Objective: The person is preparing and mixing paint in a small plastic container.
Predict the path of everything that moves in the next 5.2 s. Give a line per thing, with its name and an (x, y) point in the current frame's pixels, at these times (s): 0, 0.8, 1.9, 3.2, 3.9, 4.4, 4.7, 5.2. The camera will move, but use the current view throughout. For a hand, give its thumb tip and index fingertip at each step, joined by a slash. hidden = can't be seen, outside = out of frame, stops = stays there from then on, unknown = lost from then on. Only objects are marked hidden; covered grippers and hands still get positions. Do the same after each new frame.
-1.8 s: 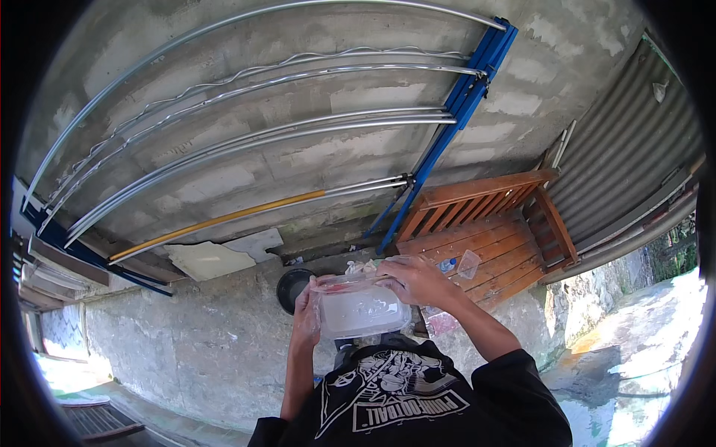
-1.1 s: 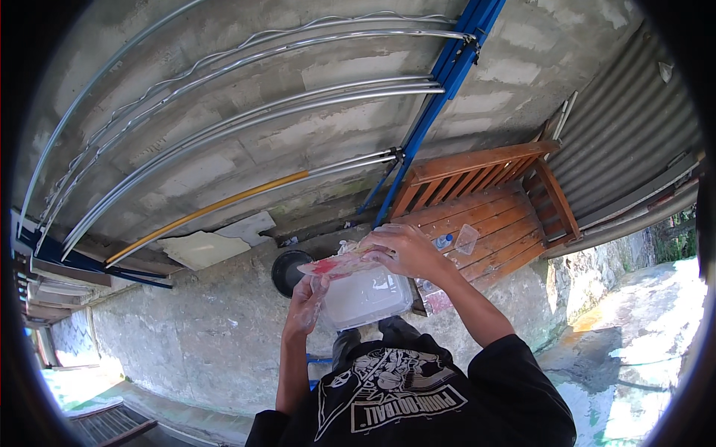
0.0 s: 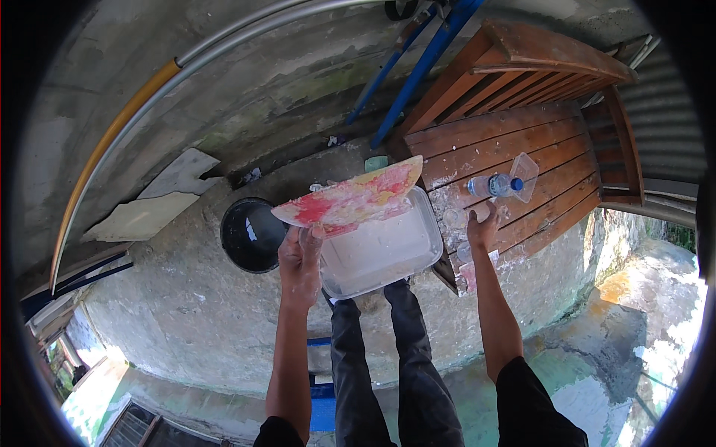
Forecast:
clear rectangular mixing tub: (376, 246) (353, 240) (348, 232) (282, 241) (293, 246) (279, 252) (275, 253) (294, 243)
red and yellow stained flat scraper: (356, 200) (327, 206) (315, 214) (243, 231) (257, 234) (244, 240) (241, 243) (259, 234)
small translucent plastic cup: (454, 219) (441, 226) (328, 259) (325, 228) hidden hidden hidden (312, 239)
left hand: (314, 228)/(318, 217) (299, 232)/(306, 225) (296, 246)/(303, 238) (244, 264)/(247, 258) (250, 264)/(256, 257) (238, 271)/(244, 264) (236, 272)/(242, 266) (255, 265)/(259, 260)
right hand: (471, 210)/(488, 200) (454, 225)/(457, 225) (348, 278)/(363, 280) (347, 235)/(364, 235) (343, 229)/(345, 222) (328, 232)/(337, 231) (329, 233)/(336, 229) (347, 255)/(363, 251)

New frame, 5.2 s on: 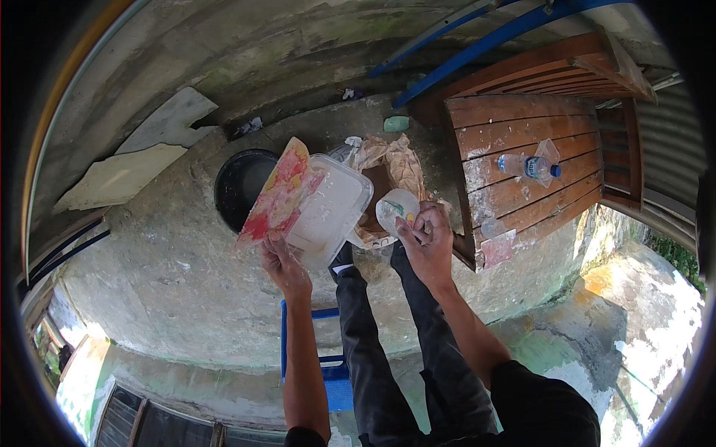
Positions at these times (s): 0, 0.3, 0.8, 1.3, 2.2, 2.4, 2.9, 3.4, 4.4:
clear rectangular mixing tub: (326, 209) (355, 201) (348, 222) (349, 222) (353, 229) (358, 224) (365, 221) (392, 227) (493, 272)
red and yellow stained flat scraper: (280, 196) (309, 190) (316, 193) (312, 196) (320, 197) (321, 197) (328, 196) (361, 199) (502, 222)
small translucent plastic cup: (397, 211) (379, 235) (397, 215) (378, 226) (404, 227) (418, 228) (437, 213) (469, 203) (581, 256)
left hand: (275, 236)/(278, 228) (298, 232)/(304, 227) (302, 235)/(310, 241) (300, 238)/(306, 242) (308, 242)/(314, 242) (307, 239)/(312, 234) (314, 238)/(317, 232) (339, 234)/(345, 228) (479, 234)/(468, 227)
right hand: (395, 228)/(414, 224) (387, 256)/(409, 253) (393, 240)/(415, 240) (379, 252)/(400, 252) (397, 247)/(420, 253) (404, 246)/(428, 252) (452, 221)/(453, 221) (485, 200)/(480, 198) (573, 253)/(584, 221)

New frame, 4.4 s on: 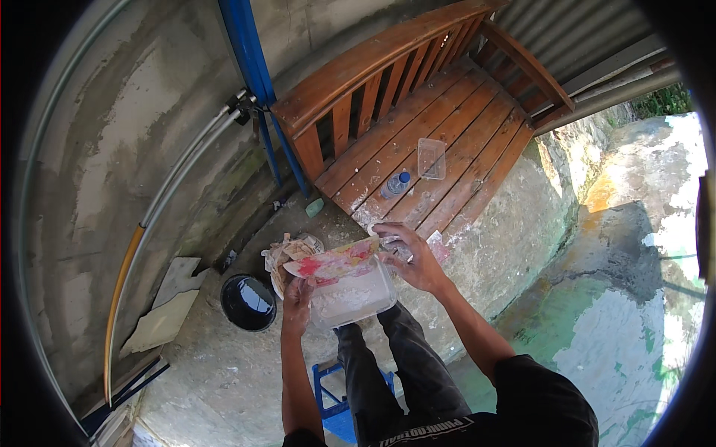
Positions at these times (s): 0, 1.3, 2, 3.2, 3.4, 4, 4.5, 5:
clear rectangular mixing tub: (349, 294) (367, 431) (378, 442) (373, 433) (377, 439) outside outside outside
red and yellow stained flat scraper: (336, 261) outside outside outside outside outside outside outside
left hand: (310, 281)/(315, 277) (268, 414)/(297, 397) (265, 440)/(292, 408) (274, 416)/(302, 396) (271, 427)/(303, 400) outside/(308, 427) outside/(299, 424) outside/(302, 442)
right hand: (382, 255)/(383, 225) outside outside outside outside outside outside outside

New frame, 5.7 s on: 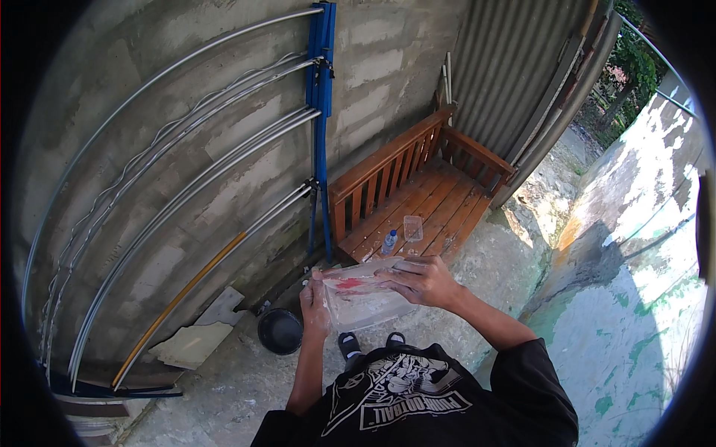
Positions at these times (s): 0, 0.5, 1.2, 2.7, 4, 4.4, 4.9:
red and yellow stained flat scraper: (359, 284) (360, 288) (363, 288) (365, 298) (360, 297) (357, 305) (358, 295)
right hand: (391, 288)/(379, 274) (389, 290)/(379, 275) (395, 286)/(382, 272) (398, 294)/(385, 282) (391, 298)/(380, 283) (390, 303)/(378, 290) (390, 295)/(380, 283)

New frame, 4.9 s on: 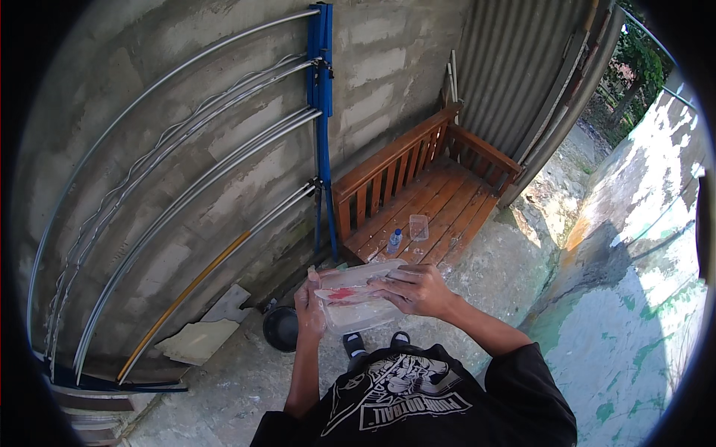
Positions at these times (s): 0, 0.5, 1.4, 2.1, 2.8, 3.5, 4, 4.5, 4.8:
clear rectangular mixing tub: (362, 296) (364, 293) (361, 287) (359, 283) (360, 290) (353, 287) (353, 288) (347, 285) (346, 284)
red and yellow stained flat scraper: (351, 293) (353, 294) (347, 279) (347, 279) (344, 269) (340, 283) (337, 278) (338, 290) (342, 294)
left hand: (311, 273)/(332, 274) (310, 268)/(335, 272) (307, 270)/(331, 268) (303, 273)/(326, 268) (306, 275)/(331, 262) (299, 273)/(330, 266) (298, 276)/(323, 268) (292, 276)/(320, 267) (290, 276)/(318, 267)
right hand: (384, 293)/(373, 281) (384, 292)/(372, 278) (377, 284)/(366, 267) (377, 281)/(368, 264) (372, 274)/(362, 255) (371, 284)/(359, 267) (367, 282)/(358, 264) (368, 284)/(355, 270) (375, 288)/(359, 278)

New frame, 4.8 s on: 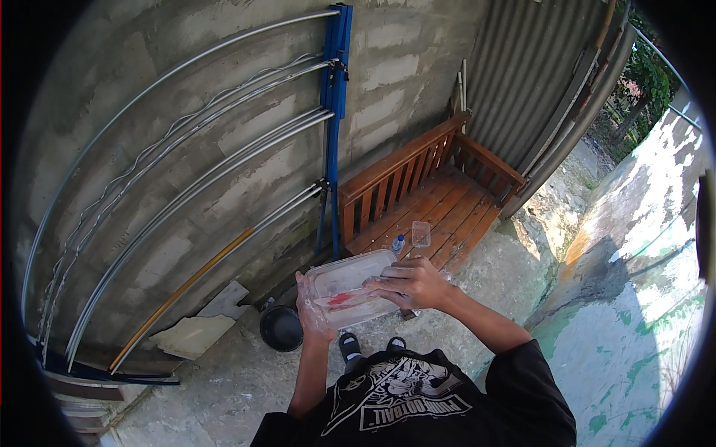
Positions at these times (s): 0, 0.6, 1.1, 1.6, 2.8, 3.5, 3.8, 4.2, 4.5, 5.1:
clear rectangular mixing tub: (352, 287) (347, 282) (348, 289) (344, 289) (348, 294) (351, 294) (359, 298) (359, 297) (364, 296) (370, 296)
red and yellow stained flat scraper: (349, 297) (362, 321) (370, 325) (343, 305) (338, 304) (341, 301) (347, 290) (346, 288) (355, 288) (366, 288)
left hand: (296, 277)/(324, 269) (287, 280)/(316, 270) (290, 284)/(316, 275) (287, 285)/(315, 279) (290, 284)/(321, 277) (293, 281)/(325, 275) (301, 285)/(332, 278) (300, 283)/(332, 275) (301, 279)/(333, 272) (316, 277)/(346, 272)
right hand: (382, 293)/(368, 282) (396, 321)/(380, 317) (405, 317)/(390, 315) (373, 302)/(369, 293) (373, 302)/(366, 292) (376, 300)/(371, 290) (377, 295)/(371, 288) (380, 293)/(377, 285) (388, 290)/(386, 281) (403, 289)/(392, 281)

